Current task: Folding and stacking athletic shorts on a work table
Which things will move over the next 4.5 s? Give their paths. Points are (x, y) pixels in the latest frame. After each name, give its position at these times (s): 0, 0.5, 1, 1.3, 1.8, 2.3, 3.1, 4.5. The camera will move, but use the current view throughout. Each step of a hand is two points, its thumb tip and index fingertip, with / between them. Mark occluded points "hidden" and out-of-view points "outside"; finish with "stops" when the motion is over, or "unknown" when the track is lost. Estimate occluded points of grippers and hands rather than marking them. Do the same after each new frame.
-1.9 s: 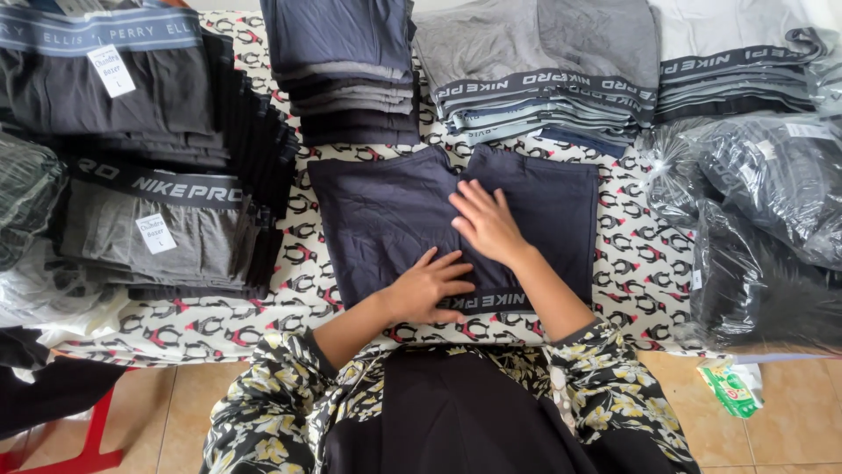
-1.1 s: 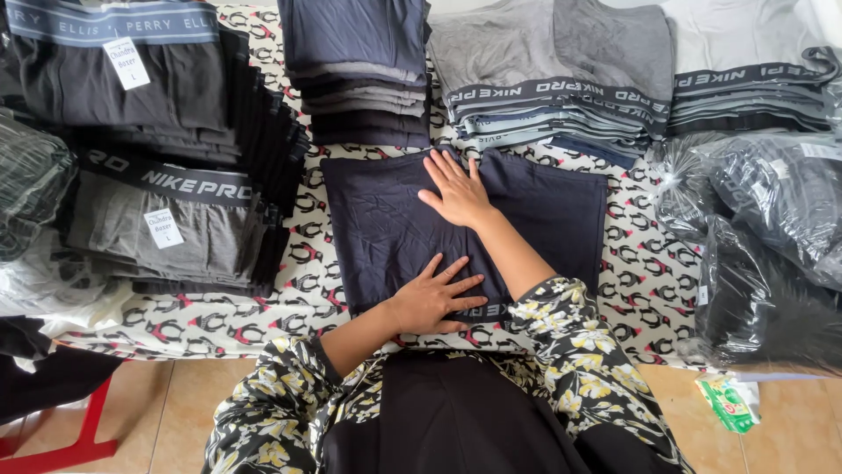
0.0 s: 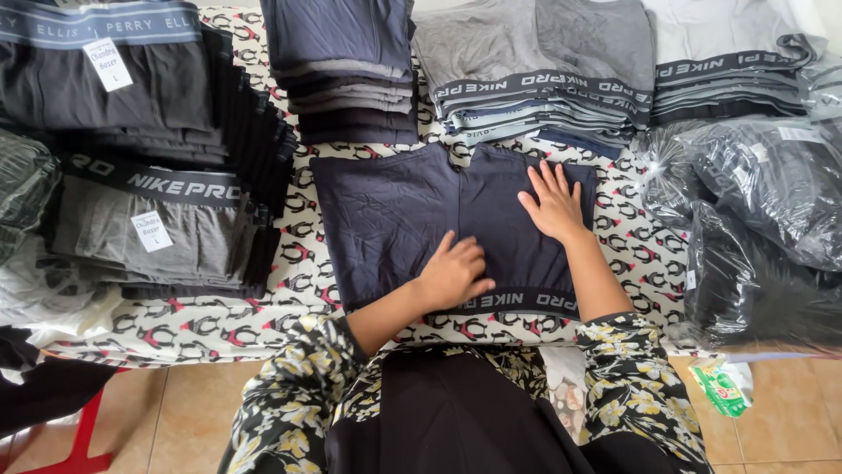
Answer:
navy Nike Pro shorts: (455, 230) (455, 231) (454, 231) (441, 229) (438, 229) (435, 228) stops
left hand: (494, 285)/(479, 270) (482, 259)/(477, 226) (490, 272)/(490, 232) (486, 267)/(482, 237) (465, 293)/(485, 278) (472, 292)/(483, 287) (467, 306)/(471, 290) (472, 316)/(456, 304)
right hand: (520, 194)/(529, 170) (581, 197)/(598, 183) (550, 181)/(559, 171) (482, 186)/(485, 171) (504, 161)/(502, 148) (480, 161)/(481, 149) (510, 150)/(522, 147) (454, 274)/(456, 240)

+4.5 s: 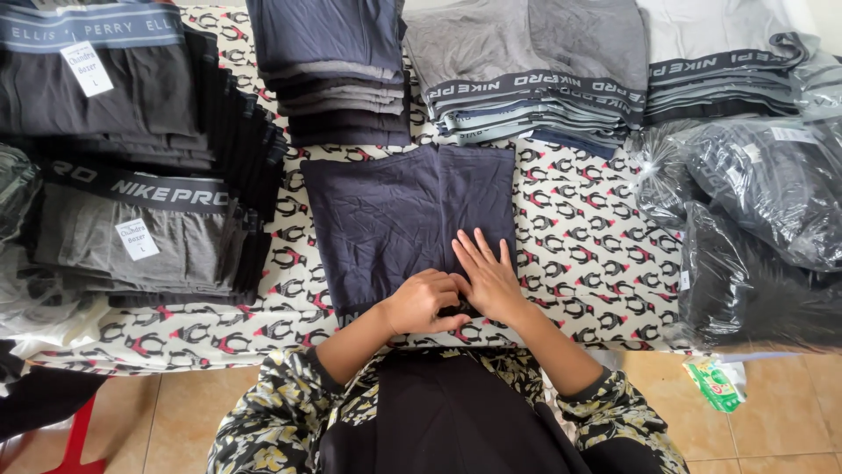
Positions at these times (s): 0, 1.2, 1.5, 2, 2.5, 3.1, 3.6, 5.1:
navy Nike Pro shorts: (428, 233) (431, 231) (427, 234) (421, 237) (418, 239) (454, 235) (457, 232) (459, 229)
left hand: (470, 320)/(454, 307) (512, 196)/(508, 165) (503, 196)/(506, 173) (403, 197)/(406, 169) (337, 182)/(289, 160) (452, 179)/(461, 159) (427, 167)/(416, 152) (453, 321)/(454, 287)
right hand: (452, 276)/(453, 243) (437, 281)/(440, 244) (432, 284)/(441, 244) (427, 290)/(440, 243) (427, 289)/(441, 243) (430, 284)/(442, 245) (458, 281)/(451, 245) (489, 282)/(481, 259)

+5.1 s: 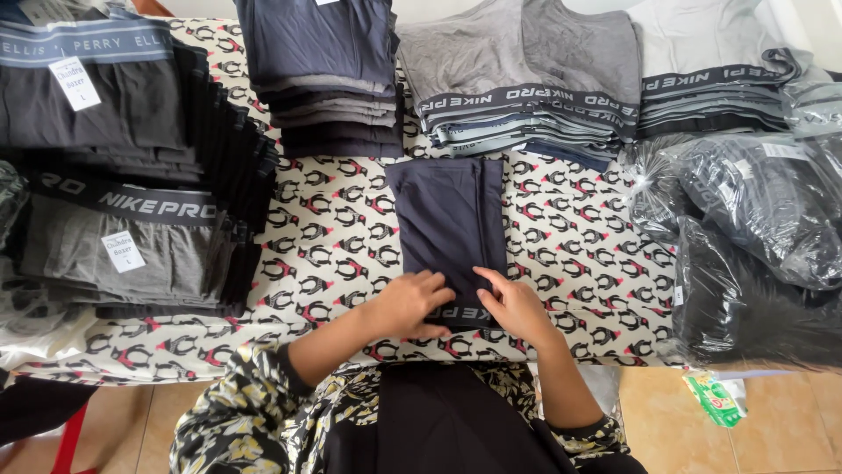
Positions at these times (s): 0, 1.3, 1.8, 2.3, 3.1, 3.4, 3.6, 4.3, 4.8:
left hand: (445, 334)/(446, 300) (449, 330)/(443, 306) (450, 335)/(466, 309) (451, 333)/(468, 309) (448, 331)/(471, 307) (448, 330)/(472, 310) (450, 336)/(468, 298) (451, 330)/(469, 312) (451, 330)/(473, 316)
right hand: (481, 295)/(474, 271) (393, 156)/(397, 158) (457, 160)/(463, 154) (483, 155)/(490, 166) (472, 219)/(493, 226) (483, 238)/(499, 243) (479, 252)/(498, 249) (485, 304)/(494, 295) (480, 312)/(480, 307)

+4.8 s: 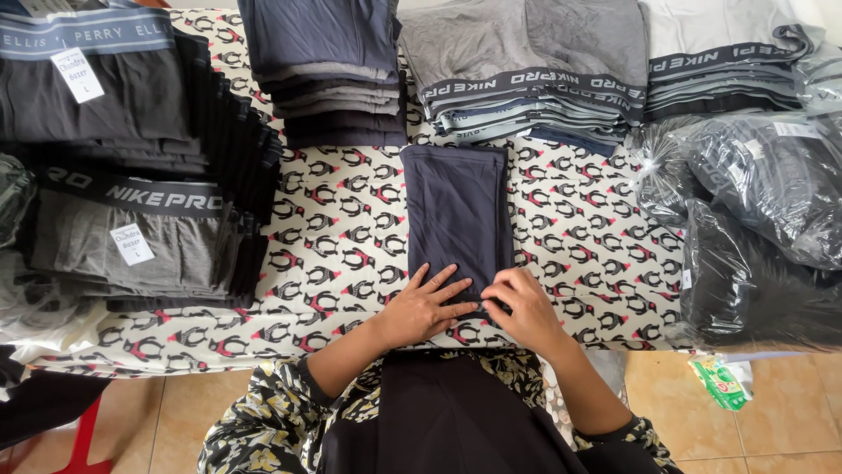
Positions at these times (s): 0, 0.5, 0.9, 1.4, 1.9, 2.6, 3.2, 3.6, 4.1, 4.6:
left hand: (455, 321)/(477, 307) (449, 323)/(471, 307) (435, 327)/(462, 309) (429, 310)/(446, 302) (435, 275)/(429, 282) (423, 204)/(417, 199) (419, 183)/(413, 184) (414, 179)/(408, 181) (420, 173)/(417, 168) (463, 210)/(464, 184)
right hand: (484, 303)/(483, 298) (483, 314)/(481, 308) (487, 318)/(485, 307) (482, 329)/(485, 308) (491, 297)/(486, 290) (473, 207)/(471, 204) (476, 192)/(483, 188) (478, 181)/(483, 180) (473, 176)/(479, 175) (499, 184)/(506, 195)

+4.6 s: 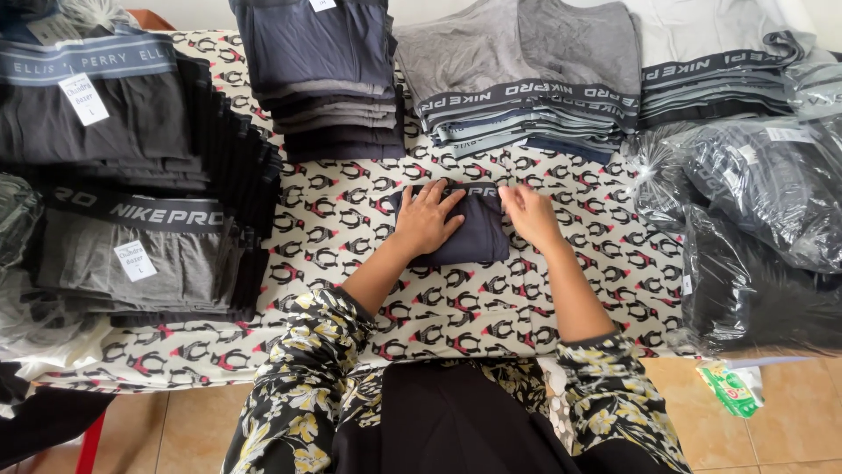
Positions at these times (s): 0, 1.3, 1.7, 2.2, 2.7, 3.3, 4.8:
left hand: (461, 218)/(462, 193) (464, 219)/(460, 192) (454, 222)/(447, 178) (410, 186)/(411, 181) (410, 187)/(404, 187) (428, 221)/(422, 200) (408, 193)/(400, 192)
right hand: (496, 191)/(504, 202) (487, 188)/(495, 181) (445, 225)/(460, 194) (445, 232)/(460, 192) stops

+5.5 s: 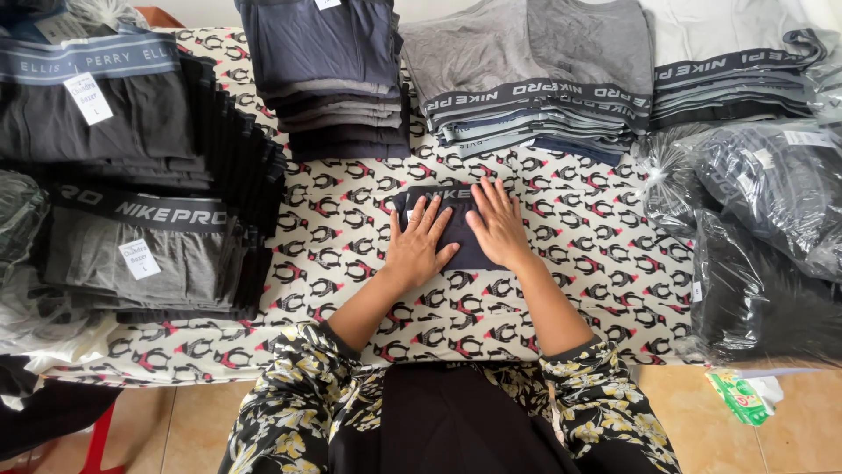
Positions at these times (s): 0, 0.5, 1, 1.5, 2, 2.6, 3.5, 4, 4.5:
left hand: (457, 245)/(450, 210) (402, 195)/(404, 198) (415, 191)/(410, 192) (412, 197)/(404, 195) (408, 194)/(408, 201) (408, 195)/(402, 199) (428, 207)/(413, 177) (427, 223)/(406, 218) (407, 214)/(396, 208)
right hand: (467, 213)/(472, 186) (470, 211)/(475, 185) (469, 212)/(475, 186) (477, 207)/(474, 184) (493, 190)/(502, 185) (498, 183)/(502, 171) (480, 204)/(486, 174) (496, 217)/(514, 215) (492, 211)/(505, 196)

